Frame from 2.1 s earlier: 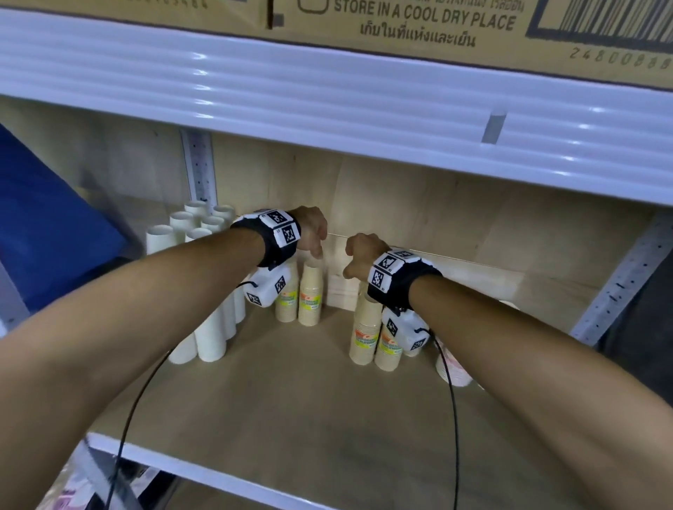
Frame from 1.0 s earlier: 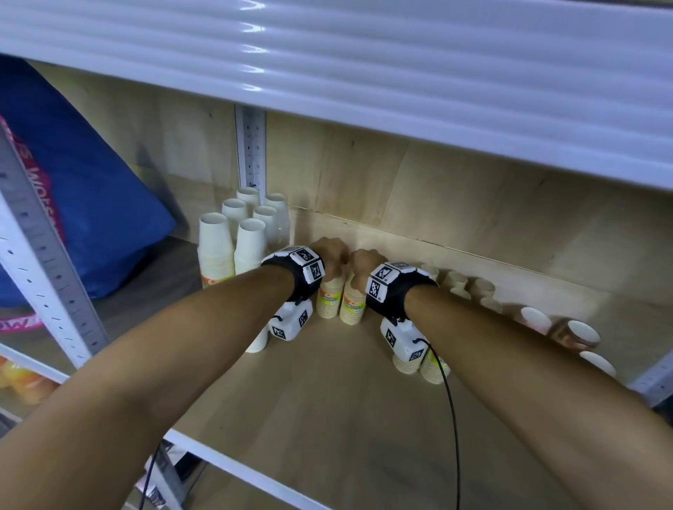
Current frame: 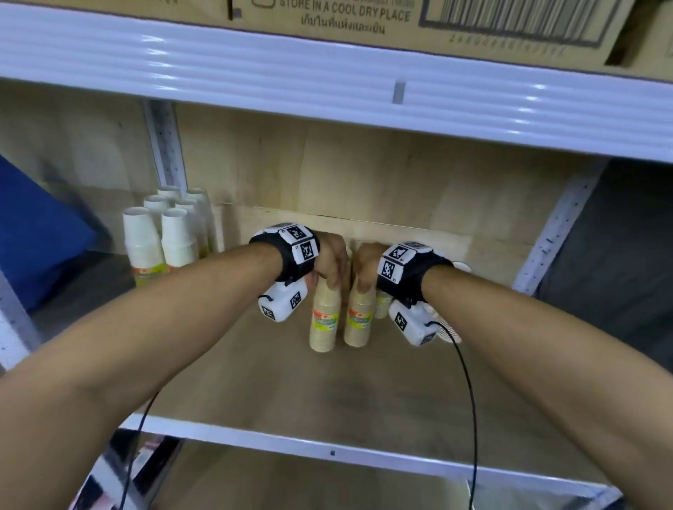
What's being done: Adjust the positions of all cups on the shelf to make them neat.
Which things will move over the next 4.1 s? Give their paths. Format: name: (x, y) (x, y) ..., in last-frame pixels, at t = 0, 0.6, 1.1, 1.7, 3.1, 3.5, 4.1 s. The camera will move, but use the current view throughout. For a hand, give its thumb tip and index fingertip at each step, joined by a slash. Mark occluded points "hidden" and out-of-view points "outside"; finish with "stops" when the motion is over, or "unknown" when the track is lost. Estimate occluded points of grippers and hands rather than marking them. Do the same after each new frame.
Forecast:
brown paper cup stack: (325, 315) (361, 315) (362, 318) (361, 325) stops
brown paper cup stack: (360, 313) (394, 309) (390, 306) (384, 308) stops
tall white cup stack: (146, 261) (146, 261) (146, 261) (146, 261) (133, 280) (135, 278) (215, 245)
tall white cup stack: (180, 250) (180, 250) (180, 250) (180, 250) (174, 277) (178, 276) (258, 256)
left hand: (333, 286)/(336, 278) (369, 295)/(375, 286) (374, 294)/(377, 286) (365, 269)/(361, 257) (150, 228)/(151, 205) (159, 230)/(166, 215) (235, 201)/(240, 186)
right hand: (360, 286)/(358, 269) (395, 288)/(393, 274) (393, 285)/(391, 277) (377, 250)/(385, 242) (156, 233)/(171, 211) (172, 237)/(188, 216) (252, 220)/(266, 197)

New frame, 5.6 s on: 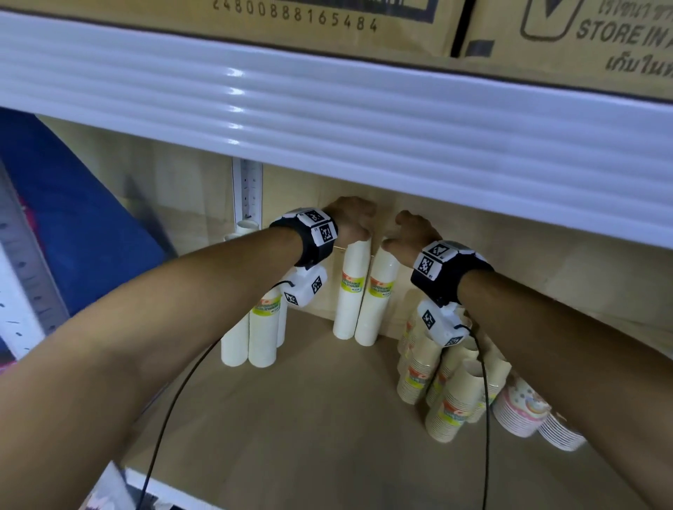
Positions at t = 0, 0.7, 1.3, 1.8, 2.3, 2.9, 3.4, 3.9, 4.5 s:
tall white cup stack: (351, 286) (353, 263) stops
tall white cup stack: (376, 291) (386, 271) stops
tall white cup stack: (236, 331) (236, 331) (218, 321) (230, 326) (305, 320) (352, 308) (354, 307) (343, 334) (343, 334)
tall white cup stack: (264, 319) (264, 319) (256, 317) (267, 326) (344, 326) (382, 318) (385, 317) (374, 337) (374, 337)
left hand: (371, 229)/(368, 216) (268, 206)/(264, 187) (251, 253)/(247, 231) (261, 254)/(261, 234) (326, 249)/(326, 231) (365, 254)/(367, 237) (367, 255)/(372, 240) (355, 215)/(357, 202) (270, 224)/(266, 206)
right hand: (383, 234)/(388, 219) (281, 228)/(296, 214) (247, 262)/(269, 248) (266, 264)/(290, 256) (333, 262)/(355, 243) (369, 261)/(392, 248) (371, 260)/(391, 249) (363, 224)/(383, 215) (279, 227)/(299, 207)

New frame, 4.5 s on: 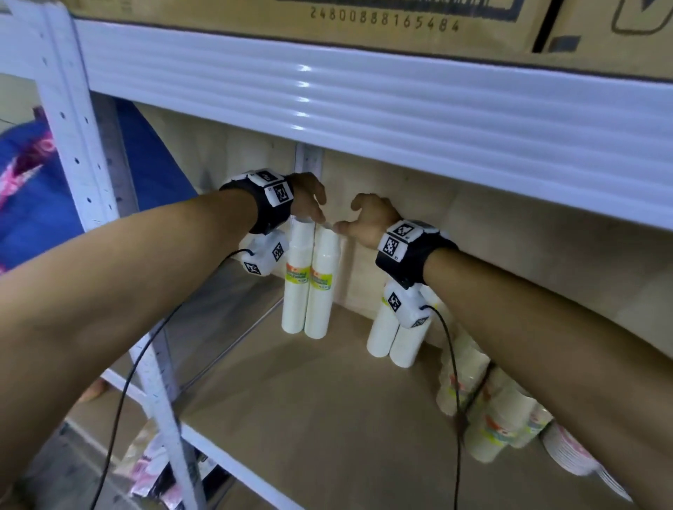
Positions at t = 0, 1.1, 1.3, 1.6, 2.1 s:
tall white cup stack: (298, 276) (314, 295) (334, 304) (367, 312) (387, 315)
tall white cup stack: (322, 281) (335, 319) (365, 340) (412, 360) (440, 362)
left hand: (325, 219)/(323, 202) (331, 249)/(336, 232) (353, 257)/(358, 238) (386, 266)/(391, 245) (409, 271)/(414, 250)
right hand: (333, 222)/(354, 204) (336, 254)/(352, 234) (356, 263)/(375, 239) (396, 272)/(412, 240) (418, 279)/(427, 257)

